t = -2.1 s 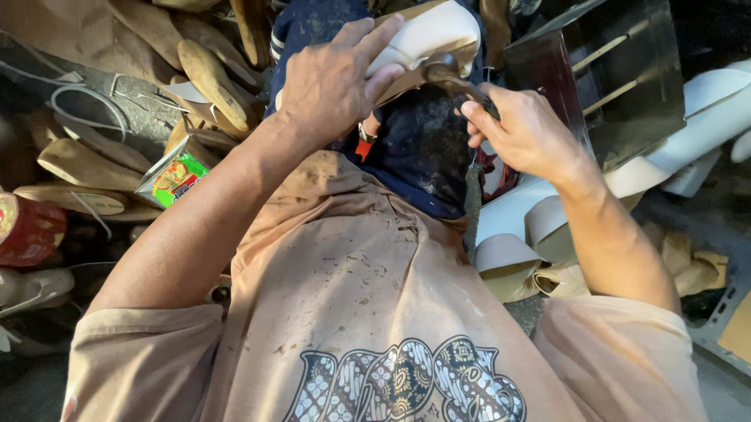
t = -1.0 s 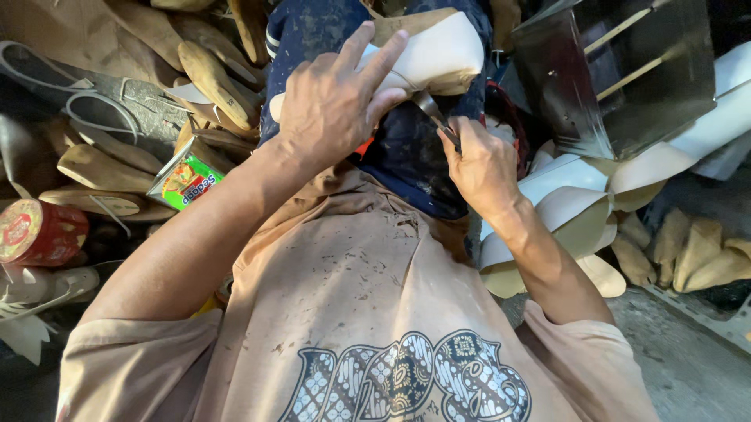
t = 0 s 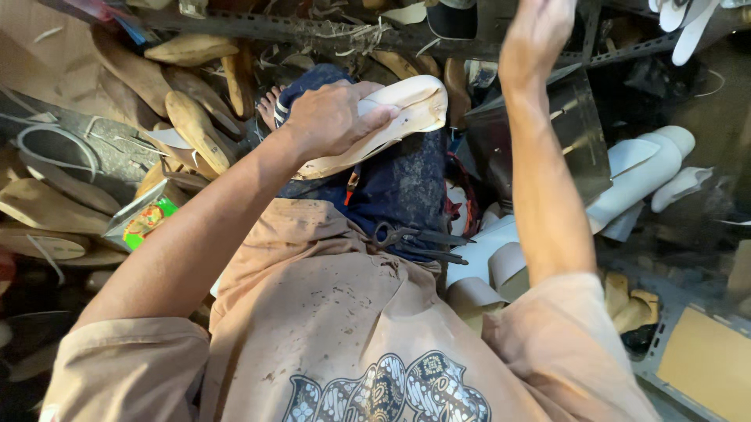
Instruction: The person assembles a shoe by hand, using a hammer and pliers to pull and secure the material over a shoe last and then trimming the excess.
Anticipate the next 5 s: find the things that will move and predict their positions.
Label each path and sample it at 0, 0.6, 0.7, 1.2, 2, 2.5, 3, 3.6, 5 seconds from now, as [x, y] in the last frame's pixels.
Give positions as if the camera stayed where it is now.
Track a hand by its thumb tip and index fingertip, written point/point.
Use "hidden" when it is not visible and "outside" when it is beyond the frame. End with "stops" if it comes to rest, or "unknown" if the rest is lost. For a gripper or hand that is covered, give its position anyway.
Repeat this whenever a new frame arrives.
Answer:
white shoe upper on a wooden last: [373, 122] [369, 126] [370, 123] [368, 123] [365, 121] [350, 119] [382, 127] [366, 132] [368, 125]
dark metal lasting pliers: [417, 241] [417, 241] [417, 241] [417, 241] [417, 241] [417, 241] [434, 240] [389, 177] [391, 204]
cobbler's hammer with wooden handle: hidden [438, 135] [460, 143] [431, 147] [427, 127] hidden hidden hidden hidden
left hand: [398, 116]/[386, 97] [387, 121]/[383, 99] [387, 123]/[385, 93] [360, 162]/[371, 95] [349, 155]/[366, 99] [326, 149]/[331, 107] [341, 161]/[345, 113] [339, 158]/[341, 124] [340, 144]/[344, 113]
right hand: outside [423, 152]/[428, 144] [438, 160]/[446, 144] [414, 167]/[417, 160] [405, 155]/[411, 159] outside [448, 253]/[440, 249] [402, 200]/[397, 174] [395, 225]/[388, 227]

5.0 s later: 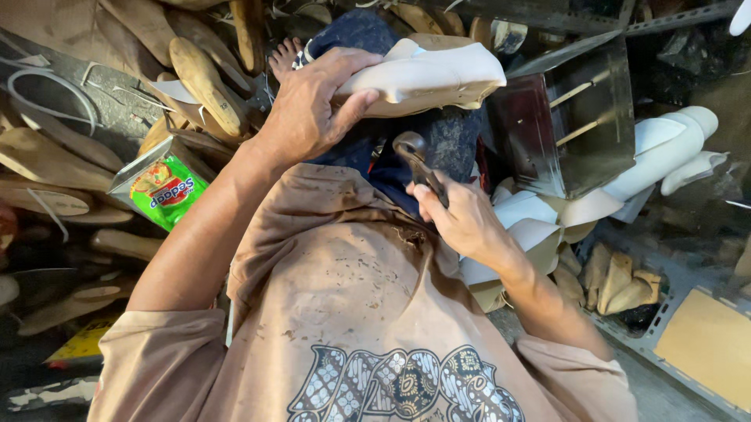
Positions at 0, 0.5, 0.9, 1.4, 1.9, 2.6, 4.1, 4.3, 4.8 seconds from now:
white shoe upper on a wooden last: [408, 80] [409, 87] [410, 79] [414, 81] [419, 77] [418, 75] [426, 76] [428, 77] [419, 78]
dark metal lasting pliers: [425, 171] [422, 138] [427, 127] [413, 143] [429, 127] [438, 126] [439, 125] [427, 134] [430, 204]
left hand: [376, 100]/[380, 65] [372, 120]/[382, 80] [373, 101]/[381, 65] [392, 111]/[387, 76] [388, 98]/[385, 66] [386, 95]/[382, 63] [395, 98]/[394, 56] [400, 104]/[397, 62] [400, 90]/[386, 62]
right hand: [424, 194]/[413, 196] [437, 166]/[446, 156] [431, 142]/[442, 134] [417, 162]/[434, 163] [428, 152]/[427, 168] [434, 153]/[433, 159] [436, 147]/[445, 157] [425, 156]/[435, 157] [457, 183]/[448, 162]

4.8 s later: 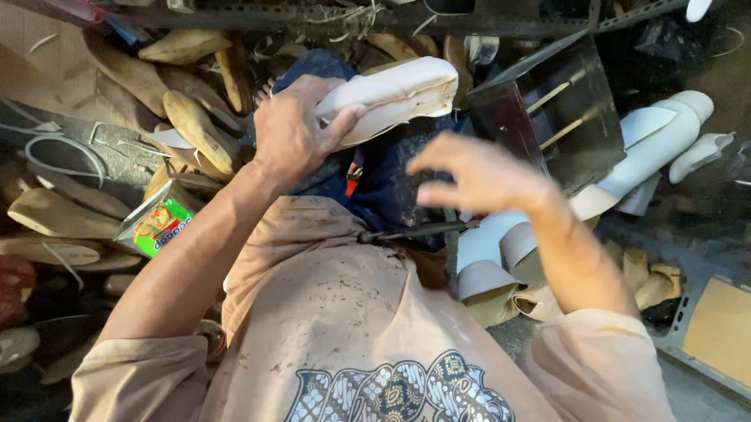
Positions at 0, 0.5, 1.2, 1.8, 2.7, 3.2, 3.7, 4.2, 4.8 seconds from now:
white shoe upper on a wooden last: [375, 101] [366, 123] [366, 124] [368, 112] [377, 111] [374, 114] [370, 115] [350, 115] [339, 134]
cobbler's hammer with wooden handle: hidden hidden [410, 88] [426, 127] [435, 163] [408, 193] [413, 192] [438, 133] [362, 173]
left hand: [358, 115]/[345, 91] [363, 156]/[340, 140] [358, 152]/[338, 125] [367, 172]/[338, 127] [388, 187]/[341, 129] [390, 184]/[344, 124] [385, 189]/[345, 126] [345, 168]/[324, 126] [336, 179]/[317, 142]

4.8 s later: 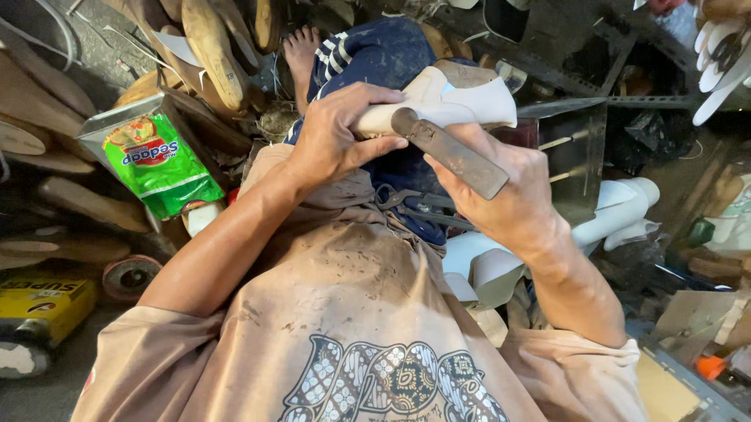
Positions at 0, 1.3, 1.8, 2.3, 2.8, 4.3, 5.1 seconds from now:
white shoe upper on a wooden last: [428, 105] [427, 105] [448, 119] [450, 129] [446, 126] [444, 138] [449, 144]
cobbler's hammer with wooden handle: [449, 152] [528, 146] [696, 165] [636, 168] [648, 165] [695, 169] [640, 151]
left hand: [407, 149]/[401, 106] [395, 146]/[395, 103] [418, 164]/[427, 114] [407, 168]/[421, 132] [447, 183]/[436, 125] [452, 143]/[457, 107] [458, 142]/[463, 107]
right hand: [435, 156]/[440, 144] [488, 156]/[500, 154] [556, 193]/[547, 187] [509, 198]/[509, 181] [500, 189]/[501, 177] [560, 204]/[559, 192] [524, 190]/[519, 187]

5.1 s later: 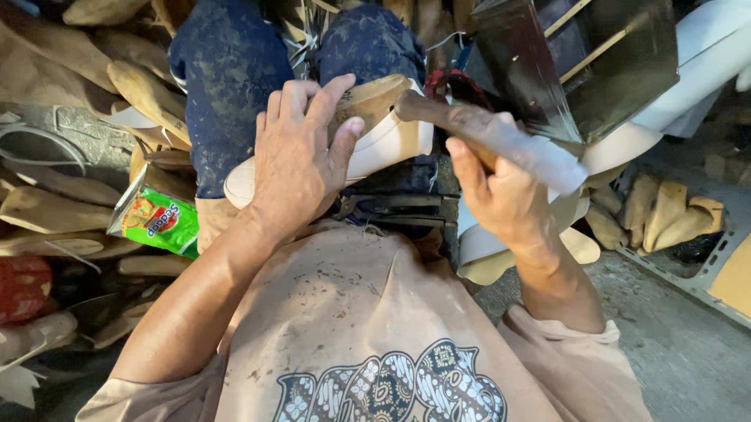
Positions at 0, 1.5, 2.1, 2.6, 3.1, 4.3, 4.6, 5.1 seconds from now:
white shoe upper on a wooden last: [352, 135] [308, 219] [291, 82] [283, 91] [274, 97] [331, 74] [307, 81] [304, 73]
dark metal lasting pliers: [393, 210] [393, 210] [393, 210] [393, 210] [393, 210] [398, 201] [390, 203] [349, 142]
left hand: [360, 129]/[349, 83] [336, 265]/[219, 251] [282, 143]/[235, 114] [260, 132]/[261, 118] [234, 129]/[233, 119] [338, 84]/[340, 71] [287, 144]/[263, 80] [297, 124]/[280, 83]
right hand: [462, 150]/[464, 141] [424, 100]/[427, 63] [335, 142]/[339, 84] [307, 80]/[305, 76] [315, 84]/[315, 70] [423, 206]/[422, 196] [387, 225]/[374, 219] [360, 178]/[364, 142]

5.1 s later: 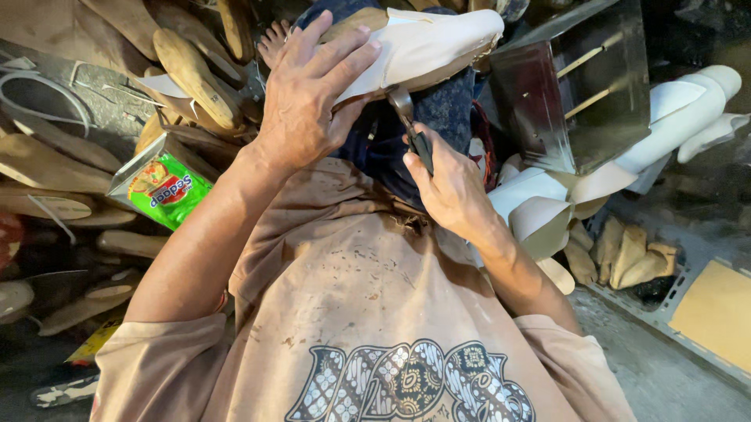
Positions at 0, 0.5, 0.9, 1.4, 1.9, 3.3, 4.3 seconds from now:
white shoe upper on a wooden last: [399, 52] [401, 49] [403, 26] [421, 35] [415, 34] [425, 43] [412, 50]
dark metal lasting pliers: [412, 127] [413, 122] [420, 80] [423, 118] [423, 110] [415, 117] [447, 99]
left hand: [375, 98]/[377, 55] [367, 102]/[381, 59] [374, 56]/[390, 10] [374, 71]/[400, 30] [379, 78]/[399, 36] [383, 93]/[401, 28] [389, 80]/[393, 26]
right hand: [413, 163]/[417, 133] [414, 163]/[413, 158] [422, 120]/[421, 109] [417, 157]/[411, 137] [419, 145]/[416, 132] [413, 145]/[413, 145] [427, 137]/[456, 98]

